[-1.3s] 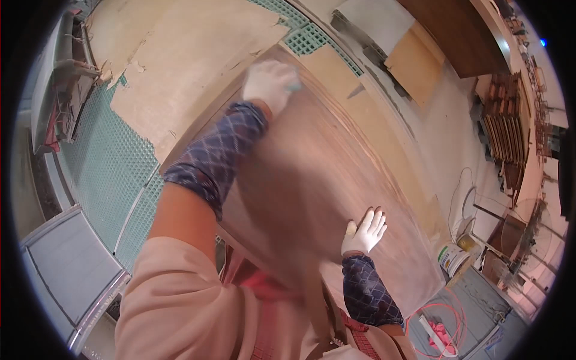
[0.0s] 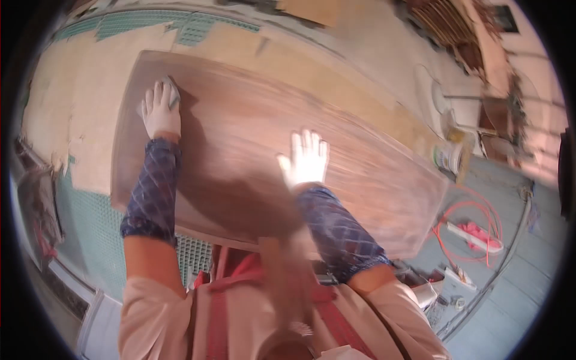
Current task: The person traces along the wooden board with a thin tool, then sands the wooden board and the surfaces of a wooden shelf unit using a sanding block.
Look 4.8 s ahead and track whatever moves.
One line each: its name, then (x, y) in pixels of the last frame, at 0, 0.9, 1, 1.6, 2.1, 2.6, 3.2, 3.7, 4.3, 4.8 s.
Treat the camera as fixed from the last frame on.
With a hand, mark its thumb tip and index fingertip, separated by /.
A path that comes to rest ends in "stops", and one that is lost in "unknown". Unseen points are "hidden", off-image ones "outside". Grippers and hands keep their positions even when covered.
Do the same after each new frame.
teal sanding block: (162, 94) (304, 197) (303, 199) (300, 232) (330, 206) (367, 160) (374, 153) (352, 127) (354, 128) (375, 146)
left hand: (173, 100)/(166, 83) (299, 208)/(307, 193) (303, 209)/(312, 193) (301, 254)/(310, 233) (323, 224)/(343, 208) (350, 172)/(377, 156) (356, 172)/(387, 146) (342, 131)/(366, 115) (345, 130)/(365, 116) (371, 150)/(382, 137)
right hand: (281, 157)/(297, 134) (364, 242)/(347, 241) (358, 237)/(341, 231) (368, 240)/(357, 231) (393, 220)/(379, 212) (423, 210)/(412, 203) (430, 199)/(438, 180) (446, 189)/(450, 179) stops

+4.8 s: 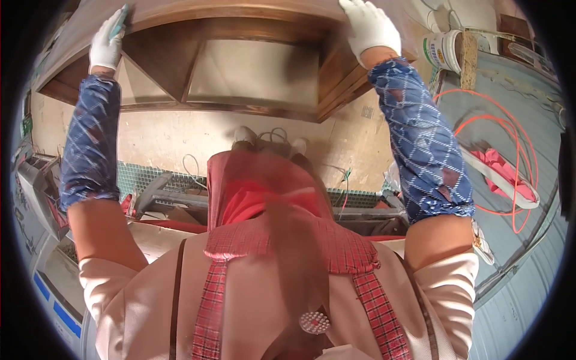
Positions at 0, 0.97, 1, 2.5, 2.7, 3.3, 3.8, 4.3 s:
teal sanding block: (118, 22) (265, 207) (262, 212) (337, 88) (337, 90) (298, 114) (295, 108) (271, 141)
wooden shelf unit: (229, 38) (229, 38) (229, 38) (229, 38) (229, 38) (229, 38) (277, 19) (274, 47)
left hand: (119, 26)/(123, 11) (274, 206)/(266, 197) (268, 214)/(260, 205) (342, 96)/(336, 80) (342, 101)/(333, 83) (302, 122)/(297, 113) (296, 107)/(293, 108) (269, 144)/(267, 147)
right hand: (354, 30)/(343, 1) (338, 35)/(315, 3) (339, 35)/(315, 2) (337, 52)/(311, 16) (334, 56)/(308, 24) (333, 69)/(298, 27) (360, 19)/outside (341, 52)/(323, 9)

